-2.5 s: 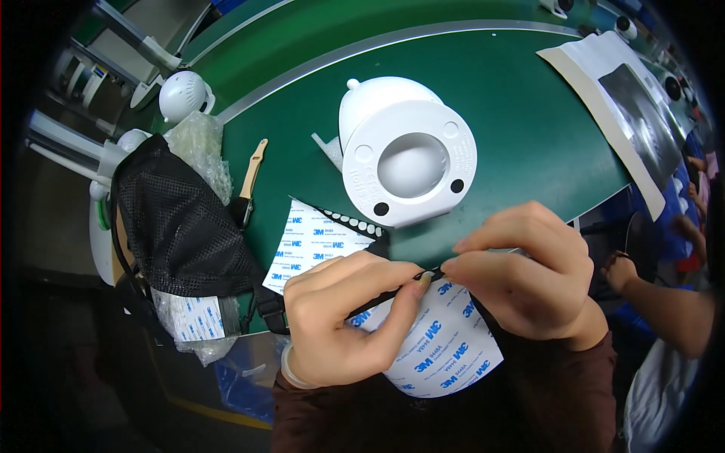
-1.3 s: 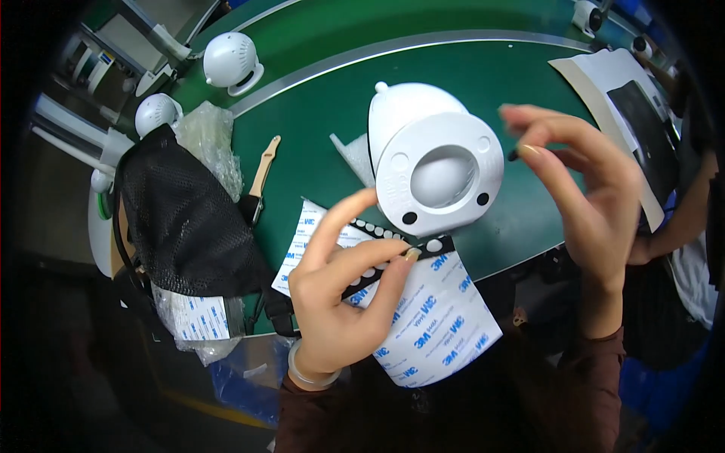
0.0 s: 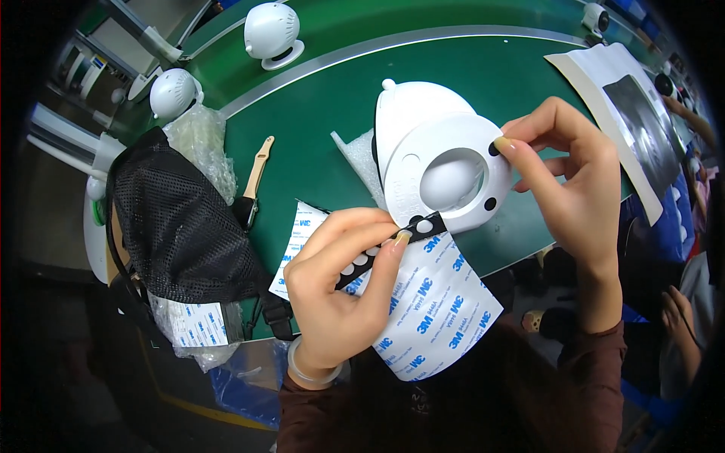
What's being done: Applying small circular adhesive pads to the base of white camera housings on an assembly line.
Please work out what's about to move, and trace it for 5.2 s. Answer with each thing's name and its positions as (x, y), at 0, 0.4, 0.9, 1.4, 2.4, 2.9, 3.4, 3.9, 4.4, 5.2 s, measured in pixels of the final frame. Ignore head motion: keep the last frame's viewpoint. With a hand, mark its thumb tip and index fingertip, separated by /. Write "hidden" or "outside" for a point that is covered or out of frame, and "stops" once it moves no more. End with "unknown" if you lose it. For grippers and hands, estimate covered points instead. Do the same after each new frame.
3M adhesive pad sheet: (421, 300) (451, 335) (496, 289) (493, 335) (443, 299) (445, 308) (443, 307) (451, 304) (468, 280) (456, 274)
round black adhesive pad: hidden hidden hidden hidden hidden (445, 294) (443, 291) (435, 287) (454, 146) (424, 157)
left hand: (394, 243)/(391, 232) (438, 307)/(437, 274) (347, 246)/(356, 222) (447, 335)/(467, 334) (413, 291)/(418, 274) (424, 300)/(425, 291) (420, 297)/(419, 291) (417, 293)/(415, 287) (413, 235)/(411, 230) (425, 227)/(422, 225)
right hand: (509, 144)/(508, 137) (507, 279)/(493, 257) (620, 272)/(615, 261) (473, 347)/(444, 301) (457, 300)/(457, 275) (461, 294)/(475, 288) (456, 293)/(469, 289) (456, 286)/(465, 281) (482, 147)/(485, 136) (447, 150)/(459, 135)

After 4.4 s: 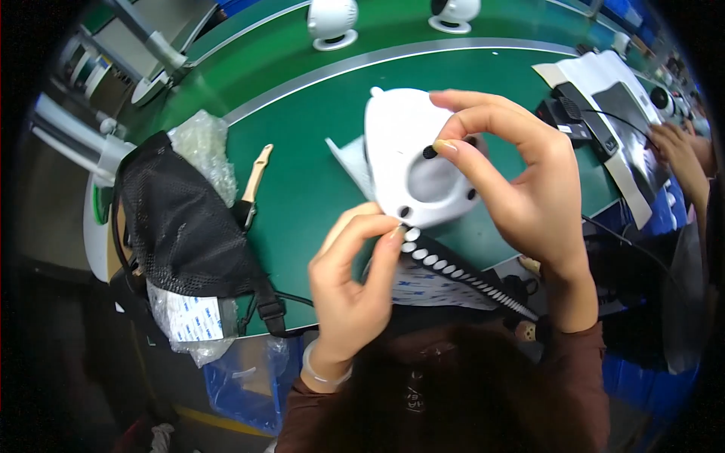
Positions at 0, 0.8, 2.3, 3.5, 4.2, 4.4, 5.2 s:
white camera housing: (417, 156) (418, 151) (327, 35) (398, 11) stops
white camera housing: hidden hidden (148, 98) (166, 101) (351, 94) (389, 150) (363, 168)
3M adhesive pad sheet: (447, 277) (434, 271) (431, 305) hidden (421, 299) (440, 290) (435, 296)
round black adhesive pad: (429, 152) (402, 162) hidden hidden hidden hidden hidden
left hand: (394, 236)/(392, 231) (405, 228)/(402, 226) (363, 298)/(371, 296) (369, 327)/(367, 319) (353, 286)/(347, 280) (375, 264)/(370, 257) (371, 269)/(366, 265)
right hand: (455, 151)/(458, 141) (423, 155)/(433, 141) (356, 54)/(347, 58) (187, 123)/(159, 97) (371, 45)/(367, 71) (405, 99)/(403, 120) (418, 161)/(416, 107)

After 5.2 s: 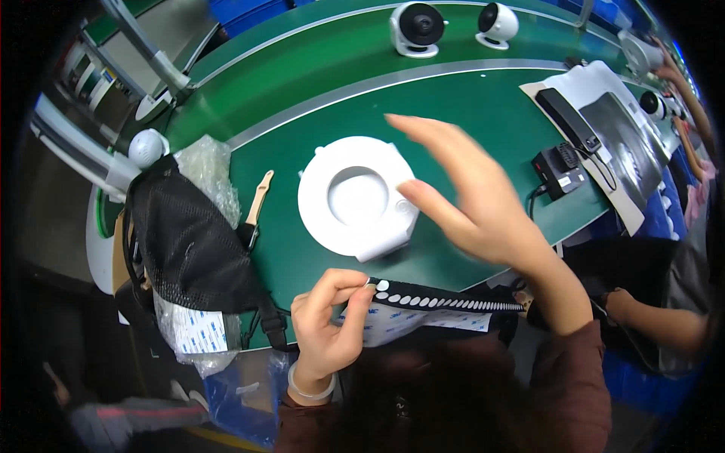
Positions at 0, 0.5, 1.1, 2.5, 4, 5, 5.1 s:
white camera housing: (357, 197) (357, 197) (357, 197) (371, 196) (348, 210) (358, 210) (358, 209)
3M adhesive pad sheet: (425, 310) (404, 321) (402, 322) (392, 305) (397, 313) (408, 304) (407, 304)
round black adhesive pad: hidden hidden (399, 303) (372, 246) (353, 263) stops
round black adhesive pad: hidden hidden hidden hidden (407, 303) (413, 215) (412, 214)
left hand: (367, 286)/(362, 282) (373, 301)/(366, 293) (377, 313)/(371, 301) (394, 283)/(396, 264) (387, 308)/(366, 289) (379, 288)/(340, 244) (380, 287)/(342, 245)
right hand: (406, 192)/(405, 142) (413, 300)/(414, 288) (409, 304)/(413, 294) (380, 241)/(378, 240) (417, 303)/(421, 297) (414, 207)/(418, 203) (413, 207)/(417, 203)

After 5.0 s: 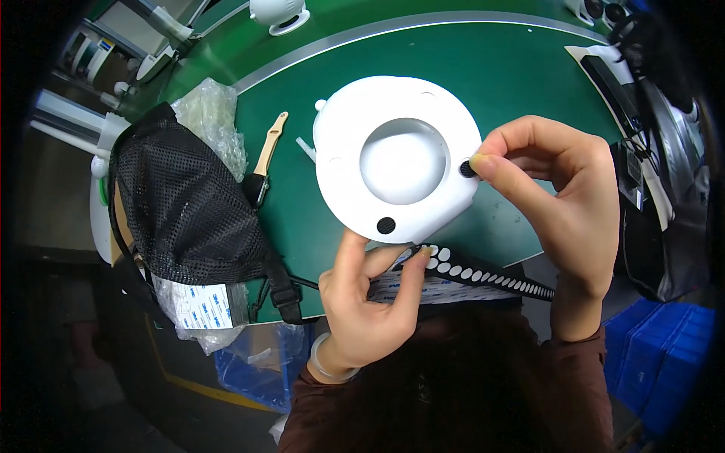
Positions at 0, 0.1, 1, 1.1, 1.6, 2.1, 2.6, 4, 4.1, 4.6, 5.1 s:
3M adhesive pad sheet: (453, 280) (452, 279) (434, 295) (439, 297) (438, 293) (457, 288) (440, 287) (441, 290) (442, 286) (437, 297) (425, 297)
round black adhesive pad: hidden hidden hidden (448, 289) (445, 281) (467, 117) (439, 109) (451, 116) (440, 116) (412, 129) (388, 141)
left hand: (417, 256)/(371, 200) (418, 256)/(373, 201) (412, 288)/(399, 268) (422, 292)/(409, 271) (417, 284)/(395, 272) (400, 273)/(327, 203) (408, 268)/(337, 200) (404, 269)/(335, 198) (399, 267)/(331, 199) (355, 265)/(283, 206) (340, 250)/(313, 215)
right hand: (478, 159)/(482, 154) (477, 159)/(481, 154) (460, 290)/(464, 278) (461, 289)/(466, 279) (459, 282)/(468, 277) (482, 110)/(483, 110) (451, 96)/(457, 96) (456, 106)/(476, 99) (450, 99)/(475, 81) (404, 114)/(406, 128) (419, 70)/(400, 94)

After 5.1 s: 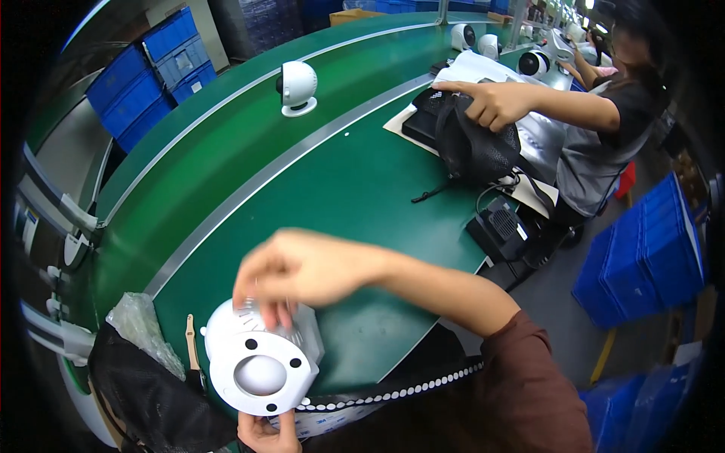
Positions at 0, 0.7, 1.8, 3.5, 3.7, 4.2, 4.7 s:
white camera housing: (297, 87) (330, 79) (348, 169) stops
3M adhesive pad sheet: (357, 408) (434, 368) (347, 422) (326, 419) (318, 420) stops
round black adhesive pad: hidden hidden hidden (327, 413) (320, 416) (243, 372) (244, 373)
left hand: (276, 403)/(246, 386) (318, 431)/(307, 417) (314, 414)/(306, 411) (312, 423)/(304, 413) (304, 423)/(294, 416) (286, 414)/(274, 403) (297, 408)/(283, 404)
right hand: (244, 287)/(246, 301) (307, 80)/(345, 54) (362, 400)/(348, 390) (341, 409)/(337, 406) (334, 411)/(326, 407) (253, 361)/(250, 356) (253, 360)/(252, 358)

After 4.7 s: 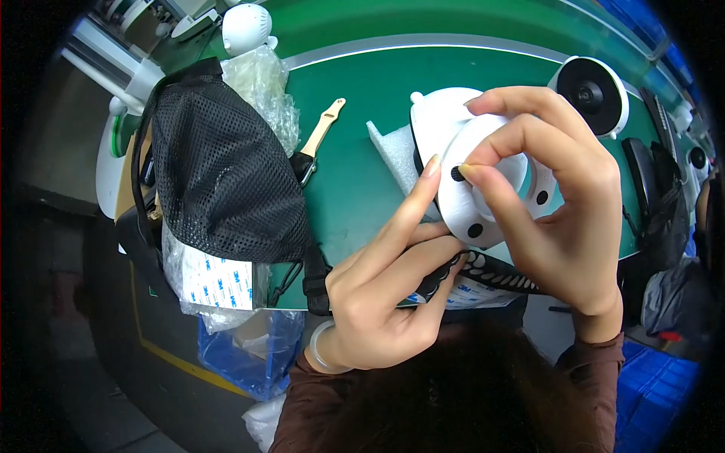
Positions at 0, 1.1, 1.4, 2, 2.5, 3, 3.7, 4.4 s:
white camera housing: (476, 164) outside outside outside stops
white camera housing: (247, 29) (247, 29) (247, 29) outside outside (480, 152) (467, 154) (467, 154)
3M adhesive pad sheet: (476, 281) (465, 287) (479, 285) (465, 283) (459, 281) (485, 291) (470, 294) (465, 294)
left hand: (447, 261)/(450, 245) (411, 267)/(413, 254) (421, 279)/(422, 267) (416, 274)/(414, 264) (403, 249)/(402, 236) (432, 251)/(429, 240) (435, 290)/(449, 263) (431, 286)/(449, 275)
right hand: (489, 166)/(500, 162) outside (462, 23)/(458, 22) (335, 31)/outside outside/(405, 5) (455, 96)/(467, 91) (483, 292)/(492, 279) (473, 295)/(479, 280)

